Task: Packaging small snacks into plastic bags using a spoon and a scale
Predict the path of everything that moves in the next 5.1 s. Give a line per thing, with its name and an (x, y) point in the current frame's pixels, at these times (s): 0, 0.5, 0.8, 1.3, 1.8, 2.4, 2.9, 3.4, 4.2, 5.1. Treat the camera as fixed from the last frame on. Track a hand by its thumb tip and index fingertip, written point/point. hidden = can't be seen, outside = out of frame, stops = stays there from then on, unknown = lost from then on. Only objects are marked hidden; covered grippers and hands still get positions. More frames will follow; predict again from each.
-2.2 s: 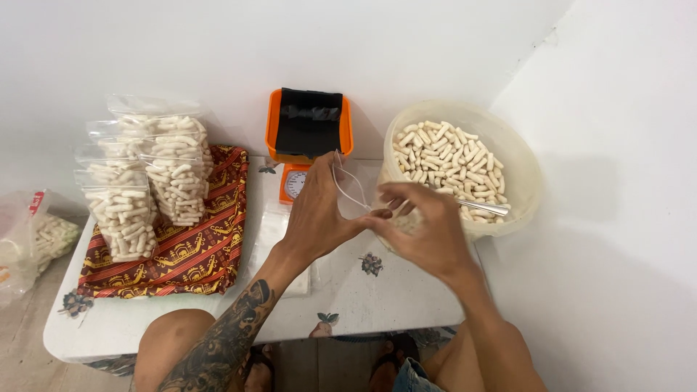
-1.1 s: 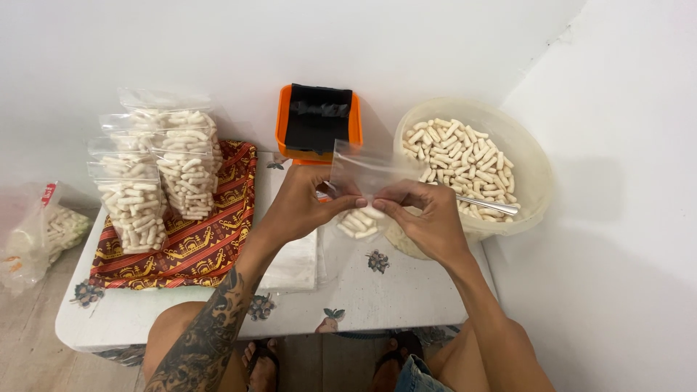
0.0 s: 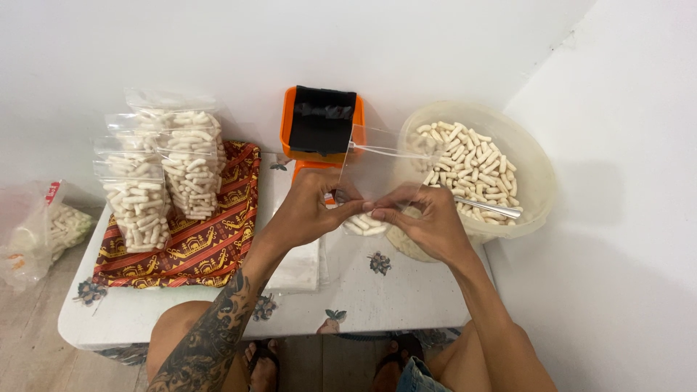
clear zip bag with snacks: (379, 183) (381, 181) (374, 177) (369, 154) (394, 179) (394, 180) (393, 178) (388, 178) (387, 191) (384, 190)
left hand: (372, 208)/(363, 210) (371, 207)/(362, 208) (363, 190)/(351, 192) (377, 195)/(368, 185) (371, 194)/(358, 185) (375, 204)/(371, 201) (372, 204)/(366, 202) (371, 205)/(364, 208) (377, 209)/(375, 199) (370, 209)/(363, 205)
right hand: (369, 214)/(373, 206) (372, 210)/(375, 203) (377, 196)/(397, 176) (373, 201)/(375, 173) (387, 195)/(387, 187) (383, 203)/(386, 199) (380, 207)/(382, 205) (378, 214)/(377, 206) (379, 212)/(383, 213) (378, 215)/(383, 211)

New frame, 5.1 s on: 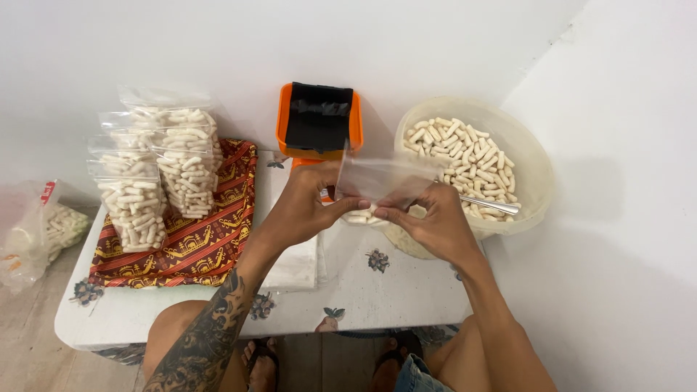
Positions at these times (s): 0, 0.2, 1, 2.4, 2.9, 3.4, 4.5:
clear zip bag with snacks: (381, 185) (378, 175) (356, 164) (358, 193) (365, 205) (358, 205) (364, 205)
metal spoon: (485, 204) (485, 204) (485, 204) (485, 204) (485, 204) hidden (473, 167)
left hand: (367, 205)/(360, 201) (366, 201)/(353, 203) (385, 206)/(349, 145) (374, 226)/(363, 157) (366, 241)/(372, 173) (359, 241)/(361, 172) (370, 239)/(364, 175)
right hand: (376, 211)/(381, 206) (374, 208)/(384, 197) (351, 234)/(357, 197) (386, 183)/(382, 173) (430, 175)/(422, 175) (456, 176)/(448, 163) (483, 148)/(474, 157)

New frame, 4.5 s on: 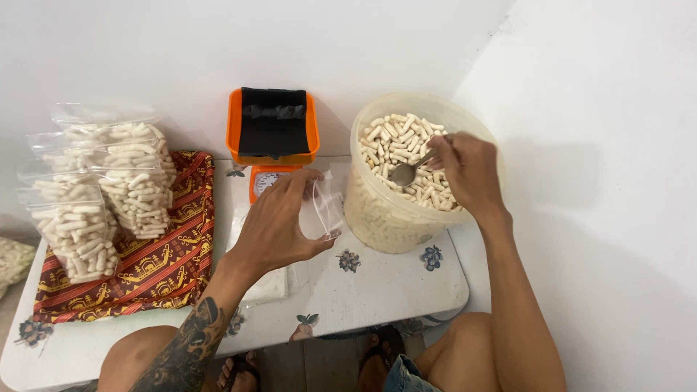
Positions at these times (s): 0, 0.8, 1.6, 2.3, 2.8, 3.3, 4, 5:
metal spoon: (423, 161) (429, 160) (395, 171) (381, 162) (419, 170) (430, 162) (390, 169) (425, 149)
left hand: (332, 242)/(319, 178) (336, 237)/(318, 180) (352, 240)/(318, 186) (351, 233)/(312, 176) (352, 231)/(312, 174) (352, 232)/(311, 175) (353, 231)/(312, 178) (352, 225)/(307, 174)
right hand: (434, 141)/(427, 151) (464, 137)/(446, 147) (429, 139)/(413, 154) (433, 132)/(410, 141) (433, 148)/(421, 160) (469, 137)/(451, 146) (431, 138)/(414, 150) (455, 129)/(440, 139)

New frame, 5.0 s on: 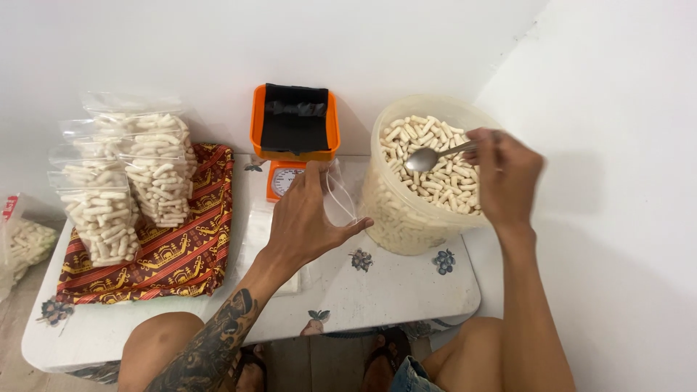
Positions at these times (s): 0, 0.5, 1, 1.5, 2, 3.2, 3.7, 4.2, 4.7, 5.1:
metal spoon: (451, 150) (448, 165) (459, 158) (387, 176) (362, 193) (451, 165) (463, 158) (388, 182) (457, 148) (438, 172)
right hand: (480, 132)/(463, 142) (482, 144)/(464, 154) (502, 139)/(482, 147) (419, 157)/(401, 168) (380, 180)/(366, 185) (490, 146)/(469, 155) (509, 137)/(485, 145) (420, 162)/(402, 170) (493, 130)/(473, 140) (464, 153)/(447, 163)

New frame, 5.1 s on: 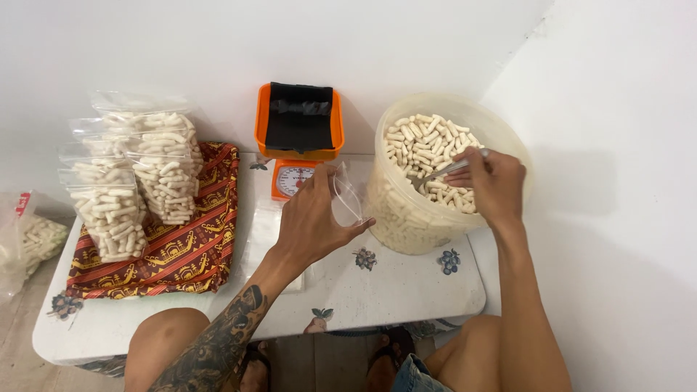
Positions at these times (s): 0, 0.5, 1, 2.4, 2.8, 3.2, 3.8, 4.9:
metal spoon: (444, 170) (456, 163) (465, 158) (460, 158) (452, 169) (459, 163) (436, 163) (355, 206)
left hand: (368, 222)/(336, 172) (369, 223)/(337, 172) (375, 227)/(341, 181) (370, 220)/(339, 170) (371, 220)/(337, 170) (370, 220)/(338, 169) (371, 219)/(334, 175) (367, 224)/(351, 169)
right hand: (471, 151)/(453, 162) (493, 144)/(473, 153) (500, 134)/(480, 147) (485, 141)/(472, 150) (481, 148)/(461, 159) (499, 144)/(478, 153) (479, 139)/(457, 149) (362, 198)/(354, 203)

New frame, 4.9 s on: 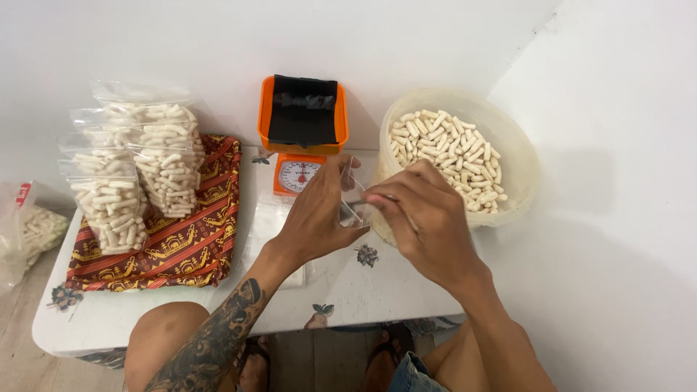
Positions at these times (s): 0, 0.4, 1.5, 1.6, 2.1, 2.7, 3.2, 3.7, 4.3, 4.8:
metal spoon: (360, 201) (366, 206) (466, 143) (462, 143) (441, 163) (469, 157) (462, 152) (450, 151) (469, 156) (440, 163)
left hand: (371, 220)/(356, 164) (373, 223)/(358, 163) (378, 220)/(351, 155) (384, 223)/(351, 155) (386, 214)/(351, 153) (384, 223)/(353, 161) stops
right hand: (368, 194)/(360, 198) (359, 204)/(354, 203) (512, 130)/(486, 134) (493, 130)/(477, 136) (467, 143)/(450, 153) (509, 137)/(487, 146) (501, 134)/(479, 141) (482, 131)/(462, 142) (508, 138)/(487, 145) (481, 138)/(460, 150)

